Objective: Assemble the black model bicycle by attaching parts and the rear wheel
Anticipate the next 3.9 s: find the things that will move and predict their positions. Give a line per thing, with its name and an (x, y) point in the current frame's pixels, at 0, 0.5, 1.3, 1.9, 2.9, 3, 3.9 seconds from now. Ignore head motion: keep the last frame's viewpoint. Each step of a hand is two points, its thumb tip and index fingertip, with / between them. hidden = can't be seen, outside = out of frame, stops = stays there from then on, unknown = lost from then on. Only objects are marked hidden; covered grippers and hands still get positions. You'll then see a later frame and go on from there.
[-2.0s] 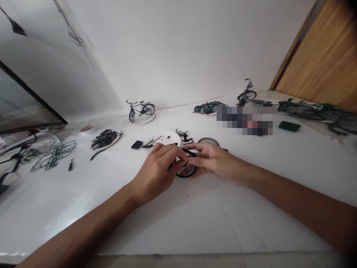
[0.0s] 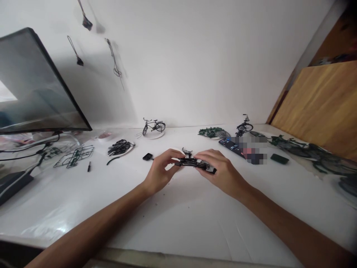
black model bicycle frame with rear wheel: (195, 163) (193, 168) (191, 167) (187, 158) (184, 173) (184, 173) (184, 170)
left hand: (183, 164)/(186, 157) (184, 170)/(189, 162) (187, 172)/(187, 166) (183, 162)/(175, 150) (190, 174)/(189, 173) (190, 173)/(188, 172) (186, 170)/(187, 170)
right hand: (199, 166)/(192, 158) (199, 169)/(193, 163) (197, 171)/(192, 163) (192, 164)/(189, 161) (189, 173)/(182, 171) (189, 173)/(181, 171) (189, 171)/(184, 168)

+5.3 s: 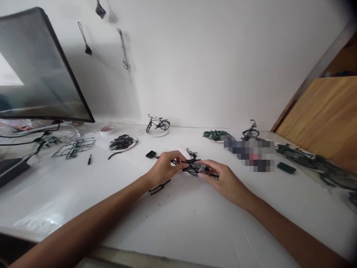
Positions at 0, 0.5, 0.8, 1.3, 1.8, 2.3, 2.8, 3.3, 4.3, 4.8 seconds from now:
black model bicycle frame with rear wheel: (194, 167) (195, 169) (201, 177) (198, 179) (195, 174) (194, 176) (191, 172) (195, 184) (196, 195) (194, 189)
left hand: (188, 165)/(187, 165) (190, 165)/(189, 167) (196, 174)/(190, 166) (193, 173)/(190, 173) (191, 171)/(190, 170) (190, 168)/(189, 168) (188, 165)/(186, 166) (187, 163)/(187, 168) (182, 165)/(182, 166) (180, 164)/(180, 168)
right hand: (200, 172)/(195, 163) (203, 164)/(197, 161) (204, 162)/(199, 163) (203, 164)/(198, 164) (204, 170)/(201, 167) (204, 167)/(201, 168) (213, 156)/(206, 161) (199, 179)/(196, 176) (197, 181)/(198, 186) (198, 179)/(194, 178)

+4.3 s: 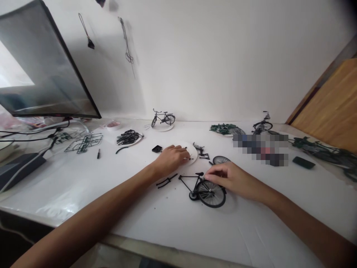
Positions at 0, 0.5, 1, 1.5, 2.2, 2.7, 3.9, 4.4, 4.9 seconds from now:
black model bicycle frame with rear wheel: (204, 190) (202, 184) (200, 171) (202, 169) (201, 166) (204, 169) (207, 179) (207, 177) (205, 159)
left hand: (189, 160)/(188, 160) (187, 159)/(187, 163) (177, 153)/(183, 155) (180, 156)/(183, 159) (190, 149)/(192, 153) (201, 166)/(200, 166) (200, 168)/(203, 168) (201, 168)/(204, 169) (187, 162)/(188, 163)
right hand: (205, 176)/(205, 181) (206, 173)/(202, 172) (206, 173)/(202, 163) (209, 167)/(204, 159) (211, 163)/(207, 157) (210, 163)/(208, 159) (209, 172)/(204, 168) (210, 169)/(206, 169) (213, 162)/(213, 158)

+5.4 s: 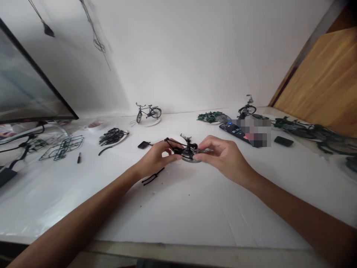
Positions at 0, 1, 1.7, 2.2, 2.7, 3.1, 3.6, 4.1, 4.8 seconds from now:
black model bicycle frame with rear wheel: (185, 151) (187, 150) (186, 156) (190, 161) (189, 160) (188, 162) (192, 149) (188, 179) (190, 184)
left hand: (182, 158)/(182, 147) (182, 153)/(183, 147) (181, 152)/(184, 149) (182, 157)/(189, 151) (183, 148)/(175, 163) (182, 148)/(178, 167) (171, 138)/(170, 158) (177, 153)/(181, 154) (159, 137)/(163, 135)
right hand: (194, 153)/(198, 152) (200, 143)/(190, 153) (199, 145)/(190, 148) (196, 152)/(191, 146) (196, 152)/(191, 145) (196, 151)/(190, 145) (196, 149)/(195, 149) (187, 172)/(191, 173) (192, 177)/(216, 188)

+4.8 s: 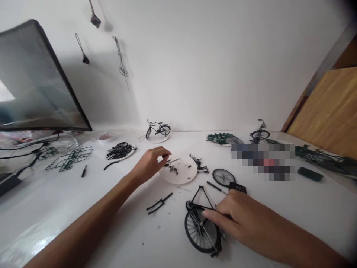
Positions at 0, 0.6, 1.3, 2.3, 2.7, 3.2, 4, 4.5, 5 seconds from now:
left hand: (168, 157)/(172, 155) (150, 144)/(149, 144) (147, 144)/(150, 143) (190, 198)/(192, 184) (188, 201)/(190, 177) (187, 204)/(190, 177) (186, 205)/(186, 169) (186, 205)/(188, 172) (188, 205)/(190, 176)
right hand: (206, 211)/(236, 230) (197, 175)/(195, 177) (179, 161)/(178, 163) (198, 191)/(200, 192) (196, 196)/(198, 201) (195, 197)/(197, 200) (192, 203)/(192, 208) (195, 205)/(191, 208) (193, 201)/(191, 208)

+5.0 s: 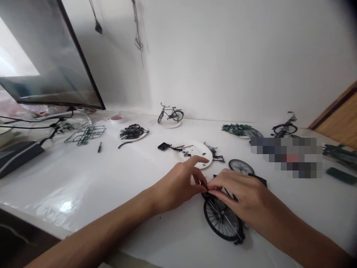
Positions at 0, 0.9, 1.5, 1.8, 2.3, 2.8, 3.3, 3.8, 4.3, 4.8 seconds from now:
thin black screwdriver: (236, 179) (236, 179) (236, 179) (236, 179) (236, 179) (236, 179) (236, 179) (225, 161) (216, 186) (214, 186)
left hand: (206, 190)/(210, 163) (210, 196)/(209, 164) (209, 195)/(209, 164) (207, 195)/(209, 165) (211, 194)/(210, 163) (211, 194)/(212, 166) (208, 196)/(215, 171) (209, 196)/(215, 172) (210, 198)/(214, 176) (211, 199)/(215, 177)
right hand: (213, 187)/(212, 193) (215, 188)/(211, 197) (213, 191)/(211, 197) (218, 189)/(215, 192) (214, 194)/(211, 195) (214, 194)/(211, 196) (251, 158)/(250, 160) (234, 167)/(228, 164) (221, 178)/(216, 175) (219, 180)/(215, 176)

